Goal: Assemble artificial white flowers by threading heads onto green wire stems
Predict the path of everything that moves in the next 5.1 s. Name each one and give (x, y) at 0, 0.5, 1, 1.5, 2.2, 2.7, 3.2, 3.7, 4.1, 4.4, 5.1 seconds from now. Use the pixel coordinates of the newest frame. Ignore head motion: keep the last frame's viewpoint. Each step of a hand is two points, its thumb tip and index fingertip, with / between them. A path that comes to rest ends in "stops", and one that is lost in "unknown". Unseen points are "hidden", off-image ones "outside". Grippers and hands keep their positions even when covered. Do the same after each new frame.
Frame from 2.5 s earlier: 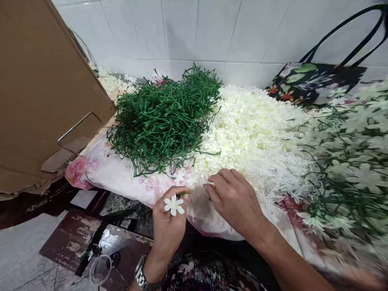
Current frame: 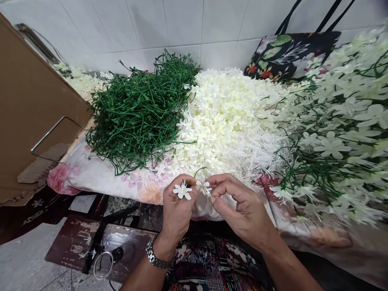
green wire stem with white flower: (183, 191) (188, 203) (186, 212) (181, 218) (186, 206) (182, 206) (193, 212) (196, 213) (201, 205) (206, 207) (205, 205)
small white flower head: (204, 188) (206, 191) (206, 195) (207, 198) (208, 197) (219, 195) (219, 203) (216, 204) (214, 198) (212, 200) (212, 197)
left hand: (199, 186)/(196, 189) (200, 193)/(204, 199) (199, 197)/(206, 203) (201, 200)/(203, 196) (204, 198)/(205, 199) (199, 196)/(211, 189) (206, 202)/(207, 208) (210, 203)/(214, 212) (208, 199)/(211, 210) (208, 204)/(211, 212) (205, 203)/(210, 207)
right hand: (215, 197)/(214, 204) (214, 196)/(215, 205) (215, 195)/(211, 200) (216, 197)/(212, 202) (205, 205)/(203, 190) (224, 195)/(224, 198) (224, 202)/(221, 206) (224, 203)/(215, 208) (221, 194)/(217, 204) stops

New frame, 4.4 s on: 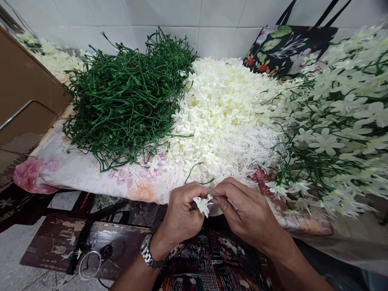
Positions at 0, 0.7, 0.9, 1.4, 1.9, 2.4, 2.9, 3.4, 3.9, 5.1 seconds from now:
green wire stem with white flower: (202, 205) (202, 202) (202, 201) (195, 202) (195, 202) (199, 201) (196, 201) (191, 202) (201, 201) (193, 204)
left hand: (204, 201)/(208, 209) (201, 200)/(206, 205) (202, 199)/(207, 204) (204, 198)/(208, 205) (207, 197)/(211, 203) (203, 198)/(204, 205) (208, 197)/(208, 205) (208, 197)/(209, 202) (202, 199)/(208, 205) (204, 191)/(210, 197)
right hand: (218, 193)/(213, 201) (216, 191)/(214, 200) (215, 191)/(212, 198) (216, 194)/(214, 199) (221, 196)/(215, 198) (218, 194)/(211, 198) (216, 198)/(208, 192) (219, 195)/(212, 201) (219, 192)/(212, 201) (223, 192)/(216, 195)

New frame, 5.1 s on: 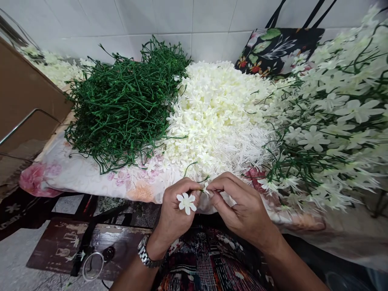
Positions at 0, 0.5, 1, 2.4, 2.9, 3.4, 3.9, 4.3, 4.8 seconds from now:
green wire stem with white flower: (187, 202) (192, 200) (192, 197) (191, 198) (192, 196) (193, 194) (179, 195) (183, 198) (188, 195)
right hand: (215, 190)/(208, 193) (213, 186)/(210, 192) (209, 185)/(206, 189) (212, 185)/(208, 189) (210, 185)/(206, 188) (209, 184)/(204, 188) (216, 194)/(211, 187) (211, 192)/(204, 195) (213, 186)/(207, 191)

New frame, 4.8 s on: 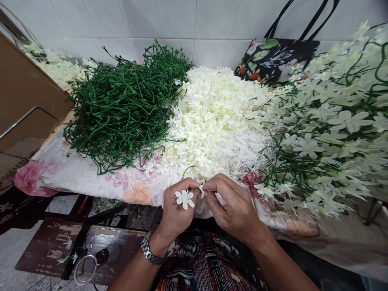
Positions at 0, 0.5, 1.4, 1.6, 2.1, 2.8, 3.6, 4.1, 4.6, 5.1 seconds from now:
green wire stem with white flower: (186, 198) (180, 195) (181, 196) (181, 196) (185, 202) (185, 199) (189, 199) (181, 201) (186, 203) (194, 212)
small white flower head: (202, 190) (201, 188) (202, 190) (203, 190) (205, 190) (201, 189) (201, 187) (202, 193) (202, 191) (216, 193)
left hand: (198, 190)/(200, 198) (198, 190)/(199, 195) (200, 190)/(201, 196) (201, 190)/(199, 198) (202, 190)/(203, 198) (197, 189)/(199, 199) (198, 190)/(201, 201) (196, 192)/(195, 202) (198, 192)/(199, 202) (210, 202)/(210, 178)
right hand: (210, 189)/(204, 195) (211, 192)/(203, 195) (209, 190)/(202, 194) (212, 193)/(204, 196) (214, 192)/(208, 199) (207, 188)/(204, 193) (209, 187)/(205, 196) (215, 193)/(211, 192) (210, 190)/(206, 196) (226, 193)/(221, 199)

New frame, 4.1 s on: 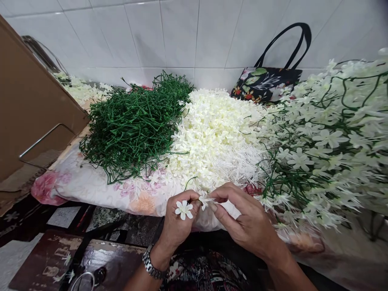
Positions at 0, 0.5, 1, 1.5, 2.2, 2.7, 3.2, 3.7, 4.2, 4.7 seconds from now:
green wire stem with white flower: (185, 209) (189, 211) (198, 219) (379, 203) hidden hidden hidden hidden hidden hidden
small white flower head: (204, 201) (205, 200) (217, 200) hidden hidden hidden hidden hidden hidden hidden
bare green wire stem: (189, 181) (189, 181) (189, 181) (189, 181) (189, 181) (189, 188) (206, 214) (202, 225) (151, 215) (165, 210)
left hand: (200, 200)/(198, 210) (201, 200)/(202, 210) (213, 210)/(212, 187) (213, 207)/(218, 190) (175, 187)/(183, 190) (176, 186)/(181, 195) (199, 220)/(210, 219) (195, 224)/(208, 224) (156, 203)/(161, 209) (167, 201)/(173, 204)
right hand: (217, 201)/(213, 200) (212, 198)/(208, 204) (227, 200)/(222, 206) (353, 186)/(343, 179) unknown

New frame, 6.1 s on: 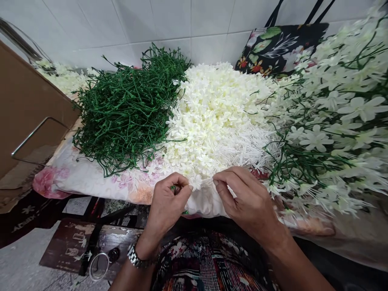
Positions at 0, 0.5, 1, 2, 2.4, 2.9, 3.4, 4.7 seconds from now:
bare green wire stem: (176, 194) (182, 208) (178, 206) (181, 203) (199, 204) (194, 203) (189, 202) (188, 201)
small white flower head: (195, 183) (198, 188) (198, 198) (208, 197) (204, 201) (203, 197) (203, 195) (195, 193)
left hand: (191, 187)/(189, 194) (193, 194)/(200, 204) (194, 196)/(199, 200) (188, 197)/(198, 200) (198, 205)/(212, 192) (197, 194)/(201, 201) (196, 195)/(200, 200) (192, 192)/(193, 197)
right hand: (219, 180)/(212, 185) (208, 188)/(203, 197) (205, 196)/(200, 202) (214, 194)/(214, 201) (212, 198)/(209, 205) (212, 195)/(208, 199) (210, 195)/(206, 199) (203, 193)/(198, 198)

